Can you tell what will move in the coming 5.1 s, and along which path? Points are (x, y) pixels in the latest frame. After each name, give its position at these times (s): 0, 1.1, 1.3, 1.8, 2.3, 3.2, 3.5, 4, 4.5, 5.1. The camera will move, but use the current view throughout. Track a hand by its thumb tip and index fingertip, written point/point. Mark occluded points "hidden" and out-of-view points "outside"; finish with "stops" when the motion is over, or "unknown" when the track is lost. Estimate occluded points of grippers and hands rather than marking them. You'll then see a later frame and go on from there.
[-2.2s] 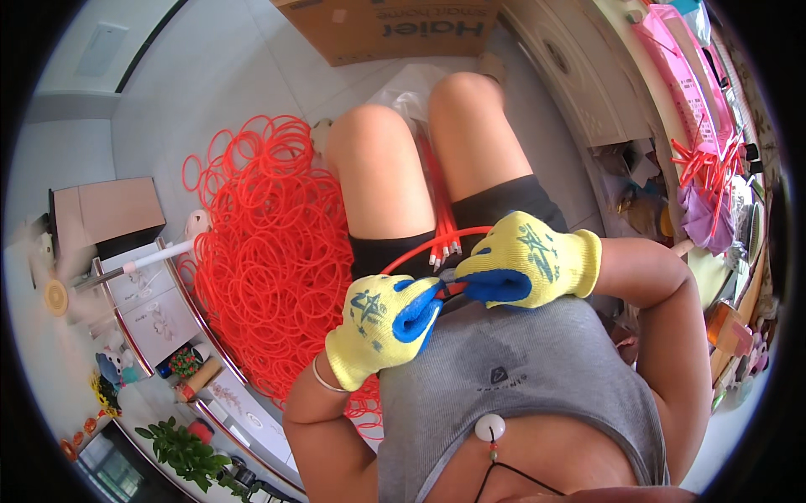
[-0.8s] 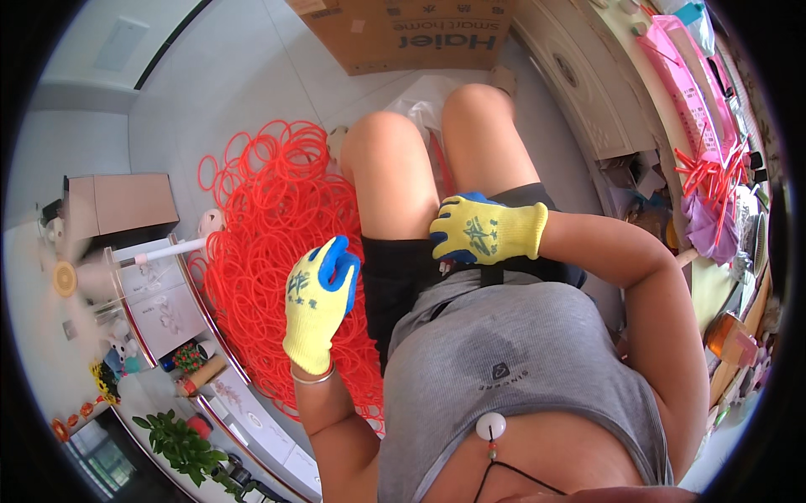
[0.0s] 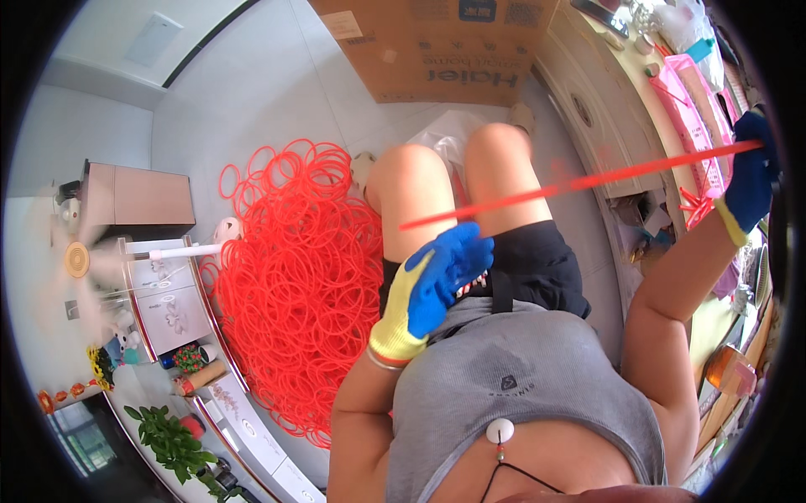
red plastic tube: hidden (483, 258) (464, 261) (465, 259) (458, 271) (389, 273) hidden hidden hidden hidden
left hand: (437, 251)/(465, 231) (360, 351)/(373, 339) (441, 330)/(446, 317) (453, 323)/(459, 309) (448, 323)/(454, 307) (348, 328)/(348, 314) (306, 335)/(297, 322) (379, 287)/(375, 266) (456, 275)/(476, 253) (273, 254)/(288, 247)

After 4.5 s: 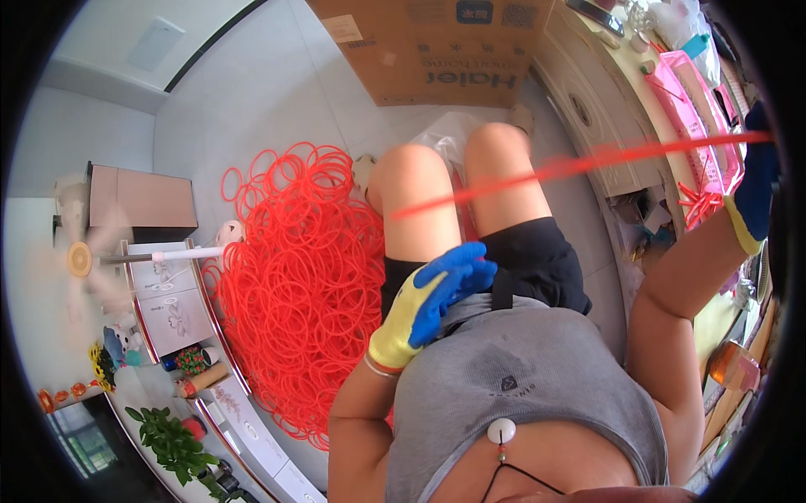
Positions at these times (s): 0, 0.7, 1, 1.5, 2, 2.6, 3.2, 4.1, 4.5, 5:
red plastic tube: hidden (459, 193) (484, 250) (467, 259) (470, 265) (461, 277) (419, 268) hidden hidden hidden
red plastic tube: hidden hidden hidden hidden hidden hidden hidden (550, 163) (560, 190) (481, 216)
left hand: (455, 271)/(475, 249) (275, 251)/(289, 243) (263, 349)/(298, 359) (452, 330)/(455, 319) (458, 328)/(464, 317) (447, 332)/(457, 318) (361, 326)/(357, 306) (417, 284)/(420, 264) (399, 225)/(425, 190) (265, 253)/(274, 263)

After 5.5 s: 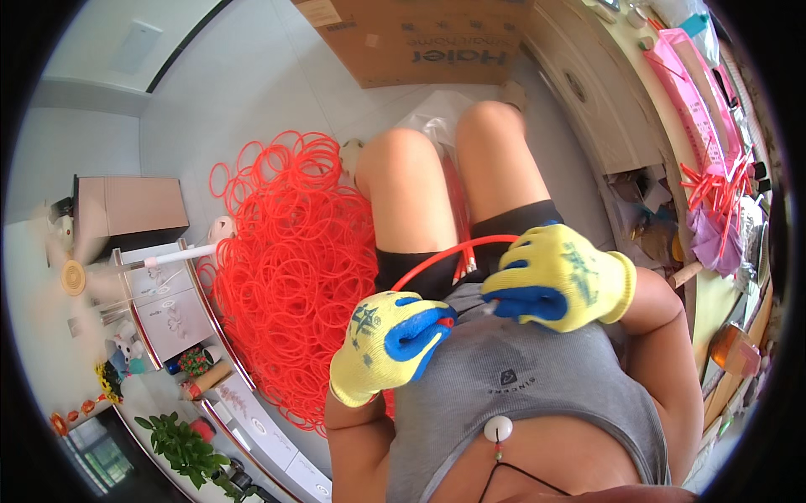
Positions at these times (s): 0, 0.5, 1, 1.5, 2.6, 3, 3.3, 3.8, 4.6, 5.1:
red plastic tube: hidden hidden hidden hidden (616, 194) (548, 194) (511, 175) (493, 210) (460, 270) (459, 266)
left hand: (441, 333)/(445, 318) (447, 323)/(454, 308) (440, 314)/(448, 290) (450, 320)/(458, 300) (460, 271)/(476, 254) (400, 222)/(416, 179) (384, 242)/(377, 188) (283, 241)/(297, 252) (450, 332)/(453, 322) (461, 323)/(462, 313)
right hand: (517, 319)/(490, 297) (493, 316)/(476, 295) (505, 311)/(477, 291) (501, 315)/(470, 305) unknown

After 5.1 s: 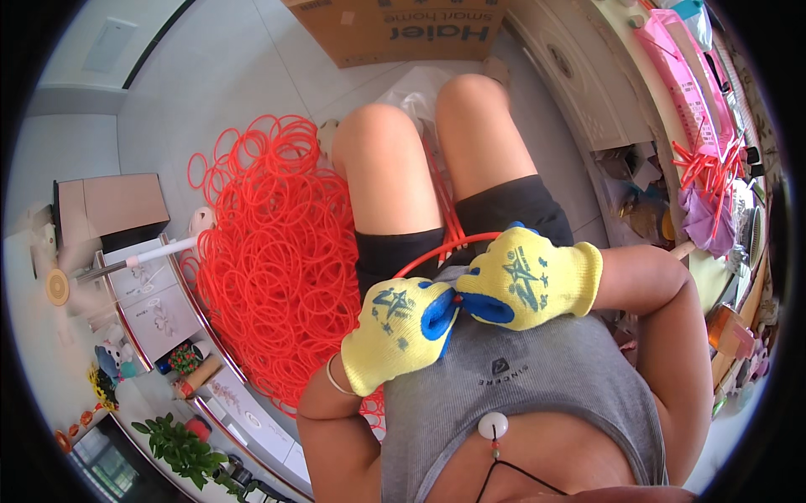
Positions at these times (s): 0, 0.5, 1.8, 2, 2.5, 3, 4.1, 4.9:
red plastic tube: hidden hidden (595, 143) (583, 142) (465, 164) (460, 233) (449, 244) (413, 229)
left hand: (449, 307)/(450, 296) (441, 306)/(445, 292) (430, 243)/(446, 230) (433, 231)/(459, 202) (270, 225)/(278, 198) (386, 369)/(389, 349) (444, 307)/(448, 288) (374, 305)/(371, 287)

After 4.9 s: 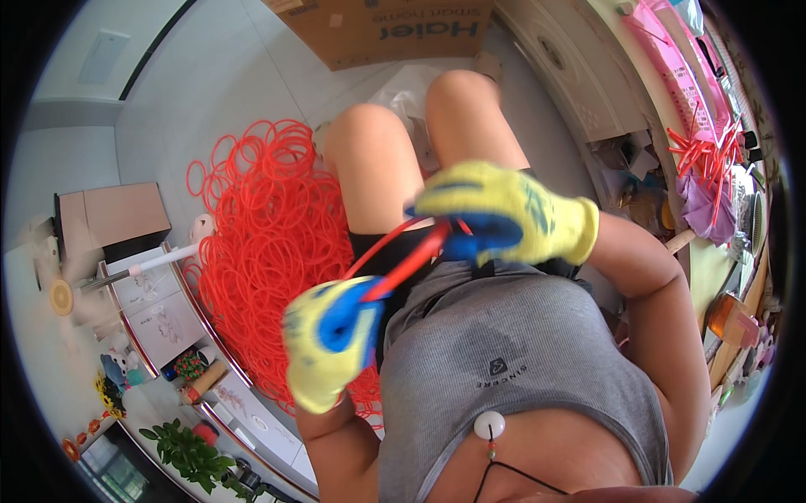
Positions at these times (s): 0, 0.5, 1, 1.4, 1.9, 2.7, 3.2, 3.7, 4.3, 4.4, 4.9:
red plastic tube: hidden (444, 217) (574, 133) (463, 144) (478, 152) (434, 239) (446, 246) (451, 231) (441, 236) (408, 238) hidden
left hand: (365, 305)/(362, 288) (301, 300)/(294, 284) (398, 198)/(425, 167) (290, 203)/(300, 159) (242, 222)/(245, 224) (424, 314)/(424, 304) (437, 315)/(441, 304) (439, 302)/(449, 272) (432, 296)/(437, 274) (373, 297)/(371, 278) (298, 314)/(286, 301)
right hand: (471, 256)/(432, 221) (474, 201)/(457, 189) unknown

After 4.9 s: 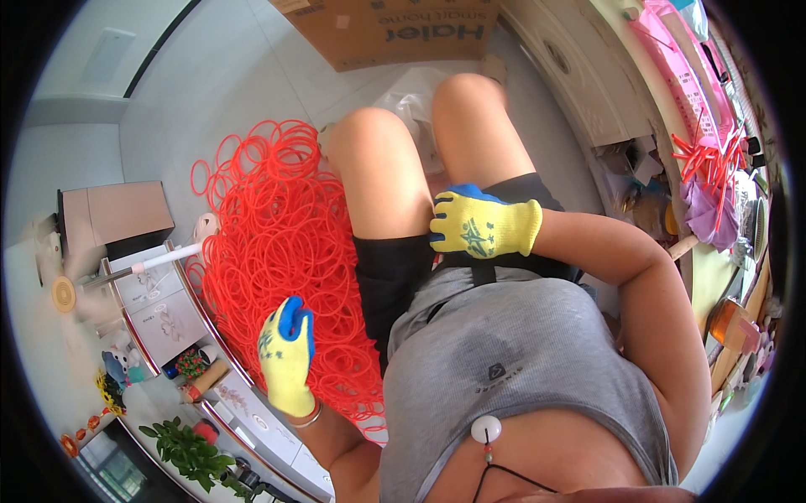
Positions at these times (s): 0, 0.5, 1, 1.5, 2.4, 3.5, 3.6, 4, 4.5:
red plastic tube: hidden (453, 200) (568, 145) (455, 127) (439, 234) (452, 253) (453, 253) (455, 253) (444, 245)
left hand: (303, 314)/(291, 301) (359, 256)/(354, 231) (380, 206)/(415, 172) (246, 232)/(240, 191) (254, 333)/(285, 329) (437, 309)/(440, 294) (438, 309)/(442, 294) (441, 314)/(451, 299) (436, 302)/(444, 280)
right hand: (452, 246)/(450, 244) (472, 189)/(455, 171) unknown

